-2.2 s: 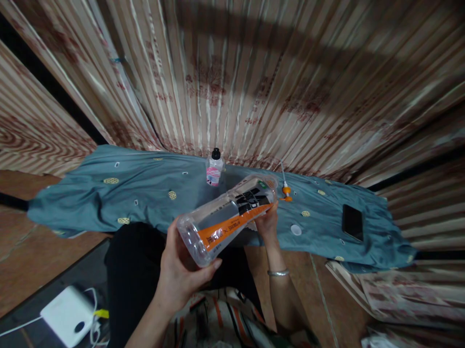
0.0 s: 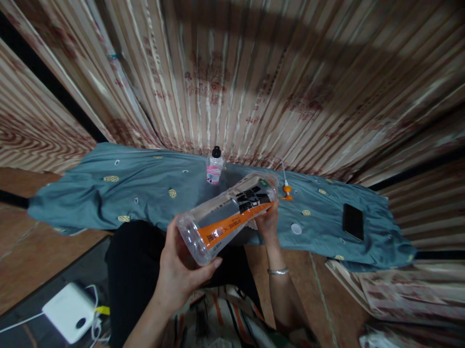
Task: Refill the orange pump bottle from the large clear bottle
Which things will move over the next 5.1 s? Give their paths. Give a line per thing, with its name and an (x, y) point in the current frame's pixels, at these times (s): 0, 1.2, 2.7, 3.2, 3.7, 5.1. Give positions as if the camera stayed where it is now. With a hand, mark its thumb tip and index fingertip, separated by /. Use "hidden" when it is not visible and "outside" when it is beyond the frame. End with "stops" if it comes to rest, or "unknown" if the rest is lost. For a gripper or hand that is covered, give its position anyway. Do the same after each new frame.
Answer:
right hand: (251, 207)/(264, 199) (251, 207)/(265, 200) (251, 206)/(267, 194) (252, 206)/(267, 192) (256, 202)/(277, 183) (254, 200)/(271, 185)

